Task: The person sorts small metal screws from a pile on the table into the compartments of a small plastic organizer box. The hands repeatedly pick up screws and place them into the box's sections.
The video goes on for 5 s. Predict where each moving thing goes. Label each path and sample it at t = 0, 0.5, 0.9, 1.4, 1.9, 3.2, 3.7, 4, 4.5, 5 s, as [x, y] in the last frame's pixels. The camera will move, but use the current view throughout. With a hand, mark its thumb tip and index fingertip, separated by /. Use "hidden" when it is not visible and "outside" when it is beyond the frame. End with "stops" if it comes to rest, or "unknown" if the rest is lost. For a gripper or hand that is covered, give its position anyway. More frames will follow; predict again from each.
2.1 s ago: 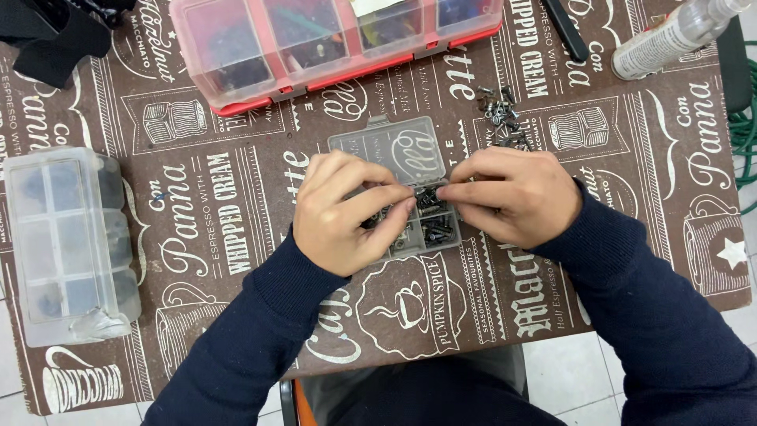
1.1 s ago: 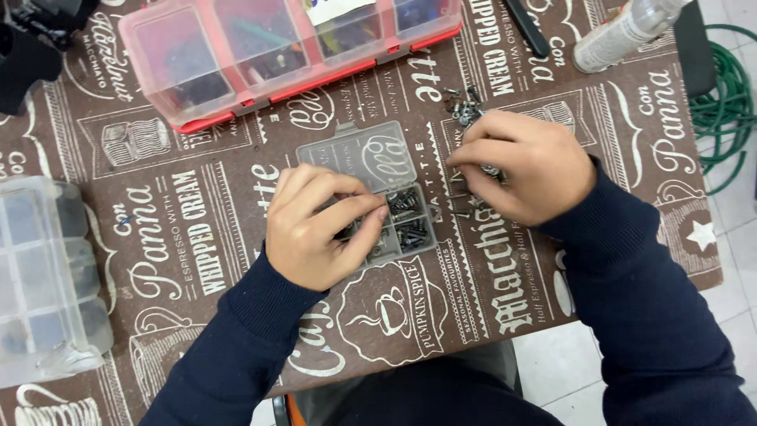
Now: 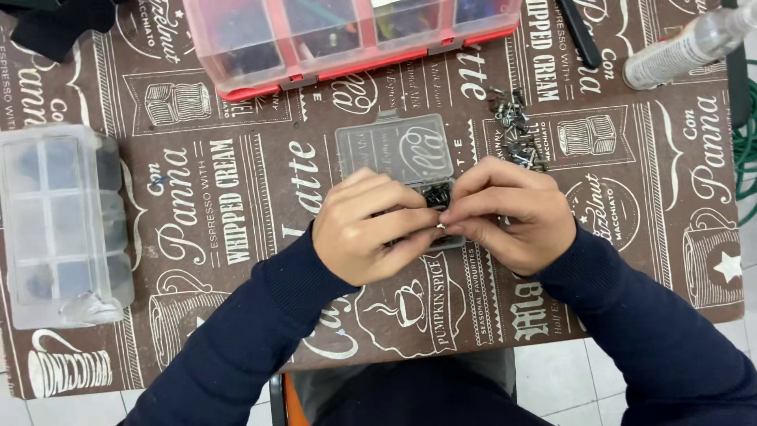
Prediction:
small silver screw: [440, 224] [453, 197] [444, 195] [442, 197] hidden hidden hidden hidden hidden hidden
small metal screw: hidden hidden hidden hidden hidden [441, 220] [436, 211] [443, 199] [425, 207] [429, 207]
left hand: [439, 226]/[437, 223] [429, 206]/[429, 206] [418, 192]/[420, 195] [419, 195]/[421, 197] [423, 200]/[425, 200] [435, 217]/[435, 222] [429, 214]/[431, 216] [405, 181]/[410, 184] [409, 184]/[411, 188] [411, 185]/[413, 189]
right hand: [442, 216]/[444, 221] [457, 188]/[458, 193] [454, 192]/[453, 194] [476, 199]/[459, 202] [523, 153]/[515, 161] [454, 216]/[448, 231] [446, 218]/[440, 225] [451, 197]/[444, 199] [457, 203]/[430, 204] [463, 204]/[435, 208]

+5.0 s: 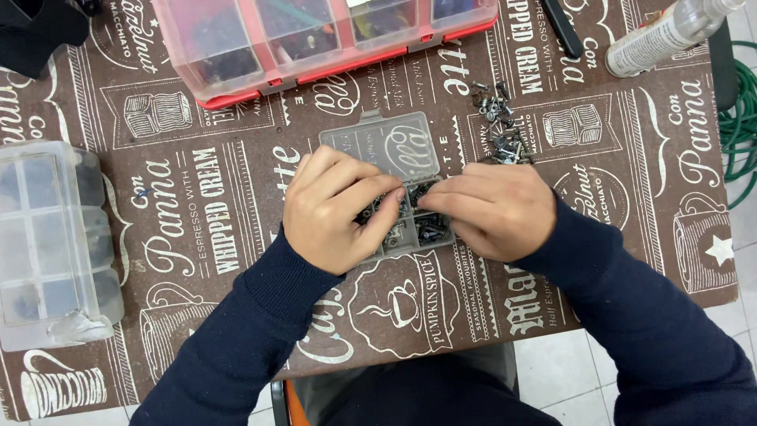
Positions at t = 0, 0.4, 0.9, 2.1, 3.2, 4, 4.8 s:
long thin screw: hidden hidden [471, 195] [450, 190] [433, 189] [425, 180] [427, 183]
left hand: [398, 185]/[400, 189] [398, 185]/[401, 189] [406, 198]/[408, 200] [405, 196]/[407, 201] [402, 194]/[405, 184] [399, 188]/[402, 188] [400, 185]/[400, 188]
right hand: [451, 201]/[423, 206] [458, 198]/[431, 203] [476, 194]/[479, 188] [461, 189]/[461, 191] [442, 185]/[444, 187] [454, 176]/[439, 182] [439, 182]/[442, 181]

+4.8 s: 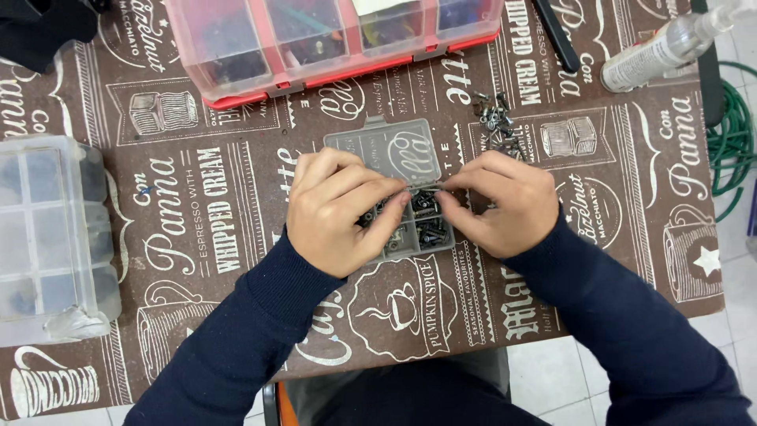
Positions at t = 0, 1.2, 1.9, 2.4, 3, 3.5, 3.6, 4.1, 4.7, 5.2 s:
black round-head screw: hidden hidden [467, 184] [440, 208] [430, 210] [434, 214] [436, 207] [457, 191] [454, 195] [427, 204]
left hand: [404, 190]/[404, 192] [405, 193]/[403, 195] [427, 231]/[420, 211] [429, 226]/[425, 204] [428, 214]/[426, 217] [425, 214]/[426, 217] [420, 208]/[420, 208] [426, 230]/[423, 199] [427, 226]/[414, 205] [421, 228]/[416, 197]
right hand: [441, 188]/[444, 187] [450, 194]/[439, 196] [478, 182]/[475, 179] [444, 205]/[437, 205] [439, 202]/[434, 211] [439, 202]/[432, 206] [439, 201]/[435, 201] [455, 188]/[454, 185] [453, 192]/[453, 189] [441, 209]/[434, 205]

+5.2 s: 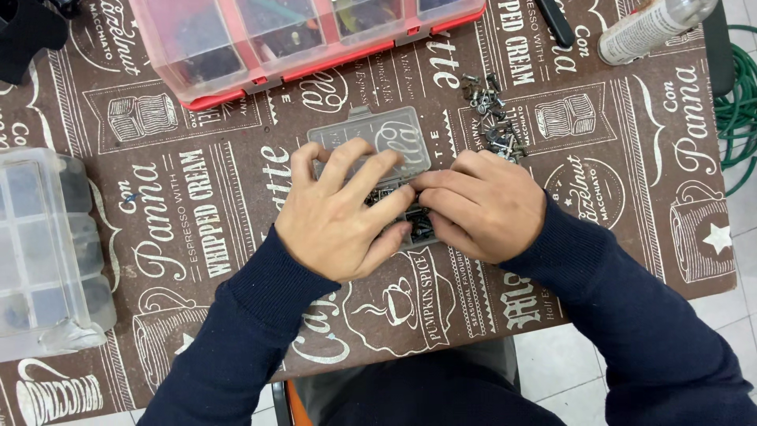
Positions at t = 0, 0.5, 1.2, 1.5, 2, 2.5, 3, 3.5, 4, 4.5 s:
black round-head screw: [415, 196] [414, 195] [422, 194] [434, 196] [418, 200] [425, 204] [416, 205] [413, 184] [400, 179] hidden
left hand: [409, 221]/[402, 190] [388, 230]/[402, 203] [394, 231]/[403, 197] [396, 240]/[404, 207] [392, 236]/[400, 205] [426, 220]/[407, 202] [414, 207]/[407, 202] [390, 189]/[399, 189] [384, 183]/[384, 179] [379, 186]/[381, 186]
right hand: [429, 200]/[422, 197] [433, 203]/[426, 200] [437, 199]/[428, 195] [433, 195]/[436, 188] [432, 204]/[424, 201] [427, 197]/[433, 199] [420, 196]/[423, 198] [427, 185]/[425, 183] [419, 177]/[414, 171] [416, 181]/[419, 176]

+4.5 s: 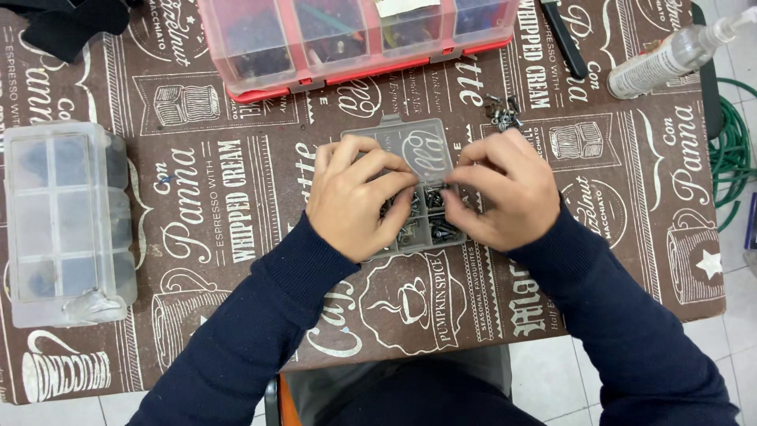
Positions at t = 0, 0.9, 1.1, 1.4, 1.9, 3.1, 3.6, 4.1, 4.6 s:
long dark screw: hidden hidden hidden hidden hidden [458, 211] [432, 206] [452, 196] [435, 207]
left hand: [409, 186]/[411, 186] [414, 187]/[417, 188] [416, 186]/[422, 185] [424, 191]/[430, 189] [425, 192]/[429, 194] [450, 218]/[450, 210] [330, 108]/[333, 104] [378, 147]/[377, 147] [381, 150]/[383, 153]
right hand: [443, 184]/[447, 180] [457, 199]/[439, 197] [521, 153]/[501, 146] [515, 172]/[506, 162] [492, 164]/[503, 166] [464, 202]/[465, 211] [428, 203]/[435, 203] [463, 186]/[470, 193] [433, 200]/[440, 205]

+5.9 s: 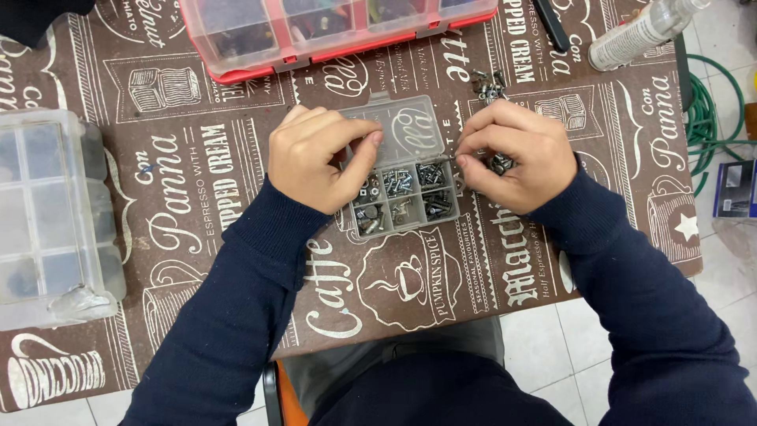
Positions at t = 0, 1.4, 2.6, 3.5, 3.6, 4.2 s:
short dark screw: hidden hidden [475, 167] [446, 184] [440, 184] hidden
left hand: [374, 130]/[378, 134] [415, 177]/[415, 168] stops
right hand: [455, 147]/[462, 156] [515, 125]/[512, 124] [486, 167]/[483, 163] [463, 173]/[453, 184] [467, 175]/[451, 182] [499, 149]/[477, 149]

